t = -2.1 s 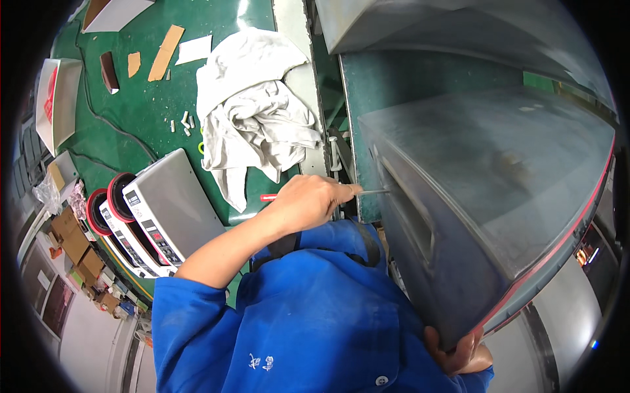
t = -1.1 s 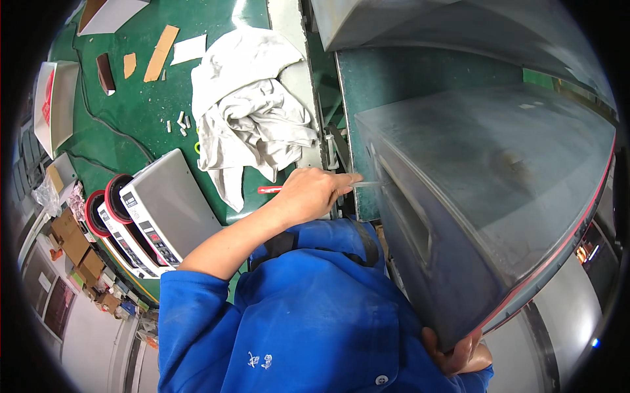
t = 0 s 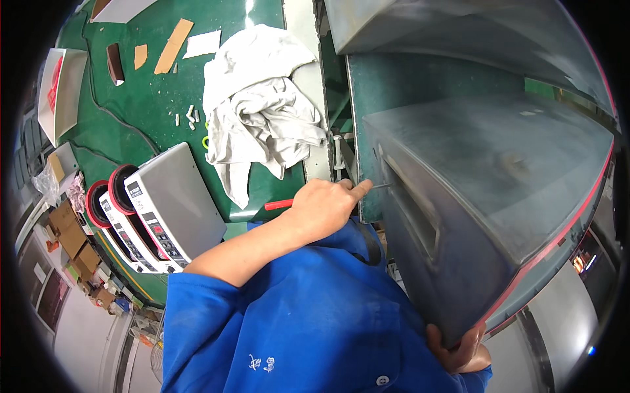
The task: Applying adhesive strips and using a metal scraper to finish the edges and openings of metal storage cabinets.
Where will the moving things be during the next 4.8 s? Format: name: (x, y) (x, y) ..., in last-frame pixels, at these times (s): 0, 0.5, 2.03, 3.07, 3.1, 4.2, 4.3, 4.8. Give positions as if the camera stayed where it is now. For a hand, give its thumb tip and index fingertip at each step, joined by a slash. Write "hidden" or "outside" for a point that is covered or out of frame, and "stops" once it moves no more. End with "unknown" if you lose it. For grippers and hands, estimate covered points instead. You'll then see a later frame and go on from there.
metal scraper with red handle: (375, 187) (373, 189) (383, 201) (376, 192) (377, 189) (399, 208) (400, 210) (422, 250)
left hand: (338, 205)/(359, 184) (339, 204)/(367, 182) (349, 222)/(375, 192) (346, 205)/(371, 181) (344, 205)/(369, 180) (359, 228)/(388, 200) (362, 231)/(393, 203) (380, 255)/(411, 233)
right hand: (434, 328)/(474, 336) (433, 330)/(471, 340) (439, 329)/(478, 333) (430, 330)/(469, 340) (429, 330)/(469, 339) (438, 330)/(484, 322) (440, 326)/(485, 315) (454, 311)/(490, 306)

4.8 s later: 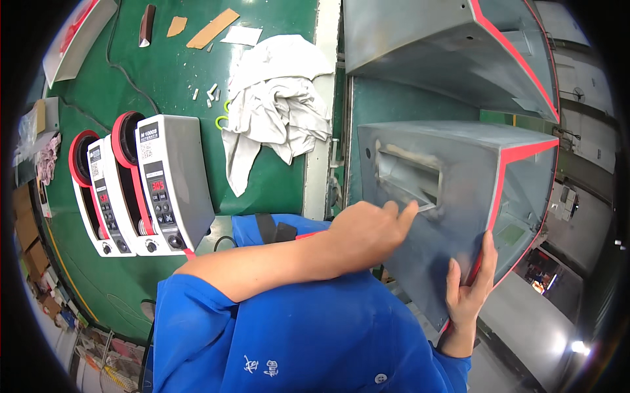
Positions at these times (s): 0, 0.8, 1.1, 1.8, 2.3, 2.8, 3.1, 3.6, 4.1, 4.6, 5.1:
metal scraper with red handle: (422, 208) (423, 204) (426, 203) (426, 202) (417, 187) (411, 193) (429, 197) (423, 201) (422, 202) (419, 221) (432, 193)
left hand: (387, 219)/(412, 195) (396, 219)/(413, 193) (395, 221)/(417, 193) (389, 218)/(415, 193) (431, 201)/(435, 191) (410, 206)/(415, 213) (424, 209)/(424, 218) (419, 209)/(415, 219) (421, 207)/(413, 216) (409, 219)/(403, 230) (422, 199)/(419, 210)
right hand: (456, 260)/(489, 232) (460, 252)/(491, 225) (460, 252)/(492, 225) (457, 253)/(490, 226) (459, 253)/(491, 227) (458, 253)/(492, 227) (459, 251)/(492, 225) (458, 252)/(493, 224) (456, 252)/(491, 226) (455, 252)/(492, 224) (458, 249)/(494, 220)

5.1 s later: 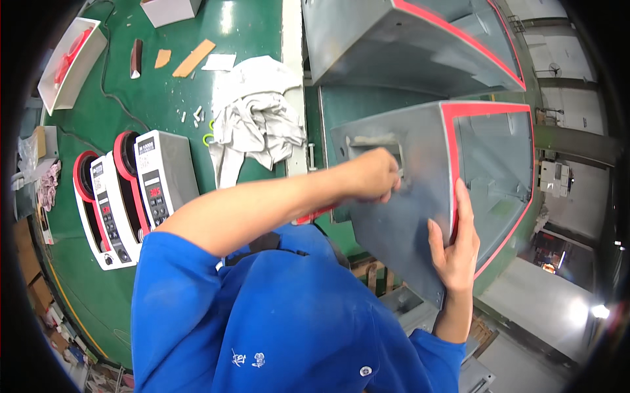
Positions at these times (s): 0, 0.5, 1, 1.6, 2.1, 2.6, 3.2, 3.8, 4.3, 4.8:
metal scraper with red handle: (400, 174) (318, 207) (305, 197) (394, 153) (394, 156) (398, 174) (394, 163) (389, 151) (394, 155) (391, 182)
left hand: (391, 182)/(391, 193) (390, 180)/(387, 193) (393, 168)/(390, 182) (391, 158)/(386, 172) (388, 164)/(384, 177) (389, 179)/(382, 193) (375, 187)/(372, 198) (390, 155)/(400, 160) (395, 162)/(407, 165) (390, 190)/(398, 176)

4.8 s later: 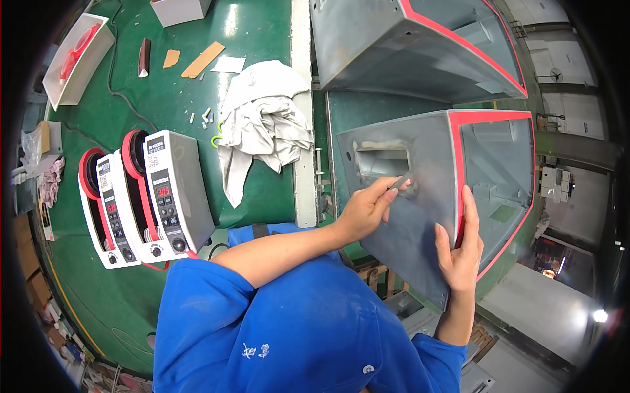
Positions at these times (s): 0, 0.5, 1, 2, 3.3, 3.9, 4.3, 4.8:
metal scraper with red handle: (397, 185) (389, 182) (391, 180) (406, 201) (391, 201) (410, 193) (407, 199) (409, 200)
left hand: (396, 192)/(404, 179) (384, 195)/(391, 178) (383, 193)/(390, 176) (398, 208)/(411, 218) (382, 208)/(390, 224) (400, 206)/(399, 218) (399, 203)/(401, 219) (398, 209)/(397, 223)
right hand: (441, 227)/(467, 189) (448, 230)/(474, 196) (470, 251)/(499, 217) (460, 253)/(491, 212) (451, 246)/(479, 207) stops

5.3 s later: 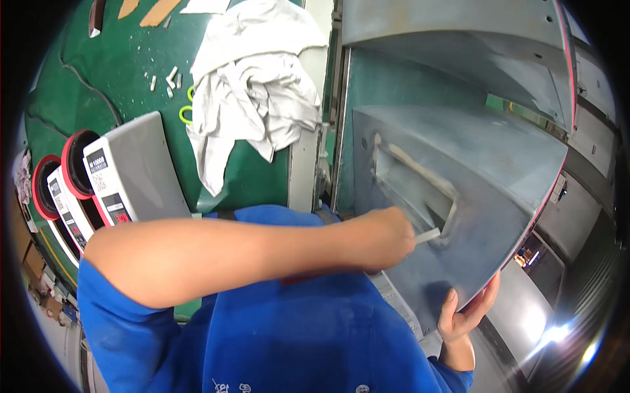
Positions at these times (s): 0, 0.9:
metal scraper with red handle: (422, 238) (427, 210)
left hand: (410, 245)/(400, 256) (407, 220)/(419, 210)

